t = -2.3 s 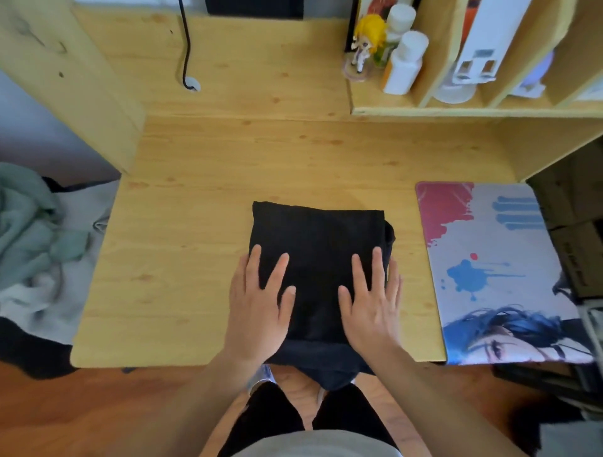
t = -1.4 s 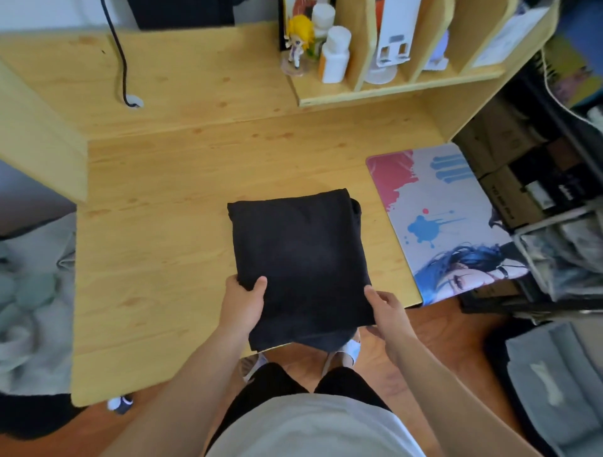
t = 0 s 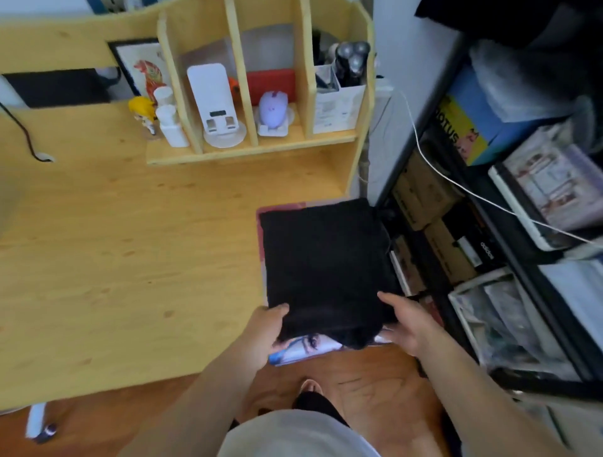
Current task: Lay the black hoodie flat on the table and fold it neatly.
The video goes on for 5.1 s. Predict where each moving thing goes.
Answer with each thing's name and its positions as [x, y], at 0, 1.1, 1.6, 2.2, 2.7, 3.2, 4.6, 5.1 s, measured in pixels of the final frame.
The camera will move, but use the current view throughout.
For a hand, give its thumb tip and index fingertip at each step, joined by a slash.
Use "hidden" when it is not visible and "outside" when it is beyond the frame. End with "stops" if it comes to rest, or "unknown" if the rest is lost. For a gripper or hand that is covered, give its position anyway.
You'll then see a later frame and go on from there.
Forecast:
black hoodie: [328, 271] [332, 278] [332, 269] [334, 274] [333, 275] [327, 275] [323, 289] [323, 289]
left hand: [288, 310]/[285, 313] [312, 257]/[304, 262] [311, 247]/[313, 249] [315, 248]/[317, 251] [325, 266]/[325, 264] [353, 341]/[360, 307] [178, 390]/[188, 363] outside
right hand: [376, 296]/[372, 295] [371, 327]/[375, 326] [370, 266]/[369, 266] [364, 319]/[370, 323] [363, 320]/[372, 310] [416, 302]/[416, 304] [218, 327]/[224, 298] outside

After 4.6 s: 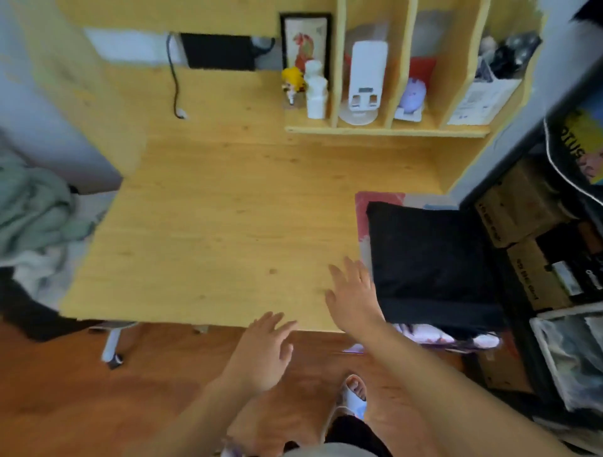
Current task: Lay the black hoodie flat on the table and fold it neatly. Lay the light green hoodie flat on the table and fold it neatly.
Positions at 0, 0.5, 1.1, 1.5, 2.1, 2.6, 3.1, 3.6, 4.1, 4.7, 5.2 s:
light green hoodie: [33, 212] [33, 212] [33, 212] [43, 223] [49, 116] [131, 27] [281, 195] [258, 222] [230, 197] [258, 262] [217, 192]
left hand: [293, 336]/[296, 316] outside outside outside outside unknown
right hand: [330, 288]/[334, 264] [38, 309]/[48, 289] outside outside outside unknown

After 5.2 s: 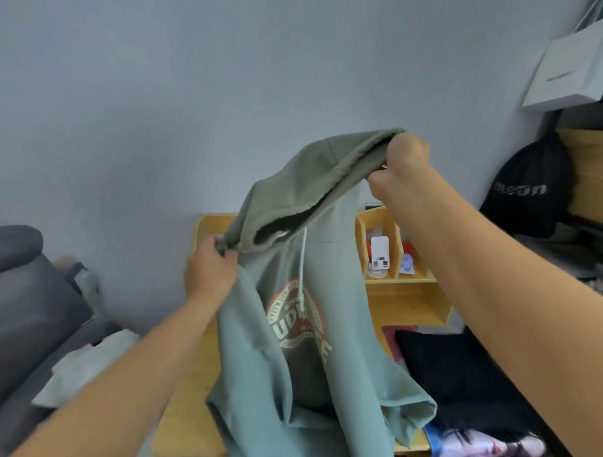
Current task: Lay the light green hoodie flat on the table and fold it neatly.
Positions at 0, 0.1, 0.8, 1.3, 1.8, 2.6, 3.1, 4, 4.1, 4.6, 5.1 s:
light green hoodie: [306, 320] [302, 324] [263, 390] [302, 339] [320, 329] [290, 343] [289, 367] [315, 367] [311, 367] [312, 371] [308, 373]
left hand: [228, 252]/[227, 253] [231, 231]/[241, 234] [244, 251]/[254, 247] [192, 261]/[197, 259] [249, 215]/[238, 210] [242, 280]/[239, 280] [288, 403]/[288, 387] [320, 400]/[306, 391] [280, 417]/[264, 403] [226, 436]/[202, 443] [191, 441]/[182, 449]
right hand: [384, 144]/[378, 134] [336, 137]/[328, 130] [293, 336]/[283, 352] [355, 202]/[354, 198] [403, 214]/[402, 211] [325, 278]/[327, 279] [402, 373]/[418, 363] [414, 393]/[414, 381] [408, 413]/[415, 403] [400, 396]/[401, 374] [338, 421]/[341, 394]

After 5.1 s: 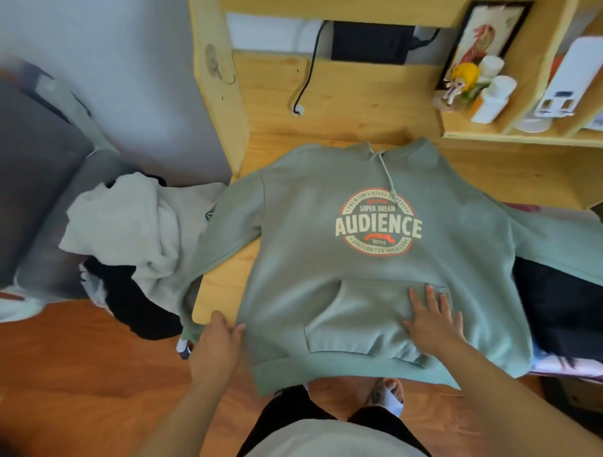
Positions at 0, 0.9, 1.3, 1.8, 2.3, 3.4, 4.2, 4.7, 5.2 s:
light green hoodie: [377, 264] [369, 257] [372, 262] [375, 257] [371, 270] [380, 273] [370, 261] [367, 256] [373, 236]
left hand: [235, 322]/[226, 328] [294, 273]/[291, 242] [289, 265]/[293, 240] [293, 265]/[290, 240] [292, 264]/[292, 239] [322, 236]/[318, 244] [295, 226]/[286, 205] [330, 208]/[335, 210] [342, 157]/[345, 162]
right hand: [407, 321]/[414, 289] [399, 258]/[398, 242] [371, 169]/[374, 140] [395, 292]/[386, 289] [411, 183]/[414, 185] [430, 250]/[431, 252] [400, 240]/[401, 219] [409, 209]/[406, 190] [405, 117]/[403, 124]

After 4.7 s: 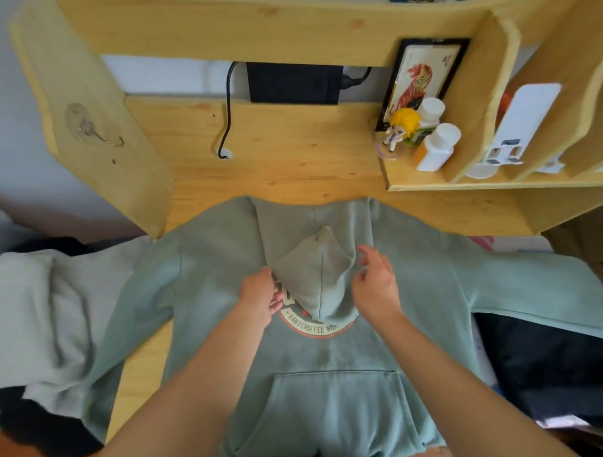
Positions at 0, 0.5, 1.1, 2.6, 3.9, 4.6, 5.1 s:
light green hoodie: [320, 332] [321, 323] [325, 309] [329, 321] [331, 339] [326, 338] [324, 337]
left hand: [274, 275]/[279, 278] [276, 226]/[281, 228] [261, 166]/[249, 171] [271, 203]/[276, 190] [255, 260]/[268, 263] [241, 249]/[255, 253] [258, 255]/[259, 258]
right hand: [362, 273]/[357, 249] [343, 179]/[342, 185] [374, 148]/[360, 150] [383, 190]/[374, 181] [357, 261]/[349, 264] [389, 256]/[380, 247] [370, 262]/[370, 257]

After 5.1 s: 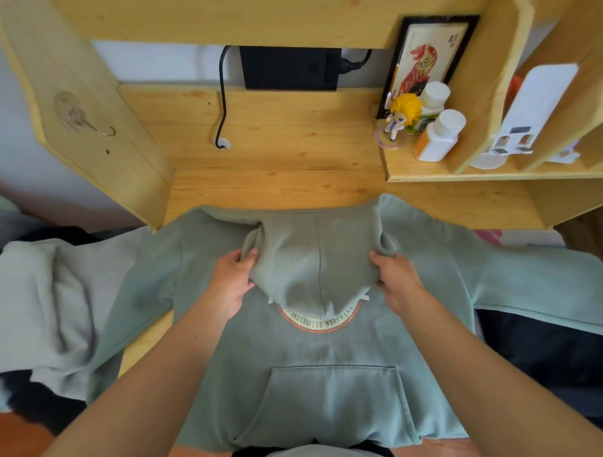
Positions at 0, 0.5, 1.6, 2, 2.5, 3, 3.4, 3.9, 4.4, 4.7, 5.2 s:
left hand: [255, 247]/[256, 250] [264, 225]/[265, 241] [233, 237]/[247, 250] [265, 257]/[259, 254] [220, 241]/[225, 232] [231, 217]/[239, 206] [244, 223]/[251, 228] [247, 261]/[239, 262] [320, 283]/[313, 251] [274, 233]/[268, 212] [304, 261]/[299, 241]
right hand: [368, 256]/[369, 250] [374, 236]/[375, 250] [383, 242]/[383, 234] [375, 253]/[373, 250] [392, 244]/[386, 234] [388, 225]/[382, 221] [382, 235]/[377, 232] [378, 265]/[382, 251] [337, 256]/[349, 232] [331, 240]/[343, 216] [314, 253]/[321, 231]

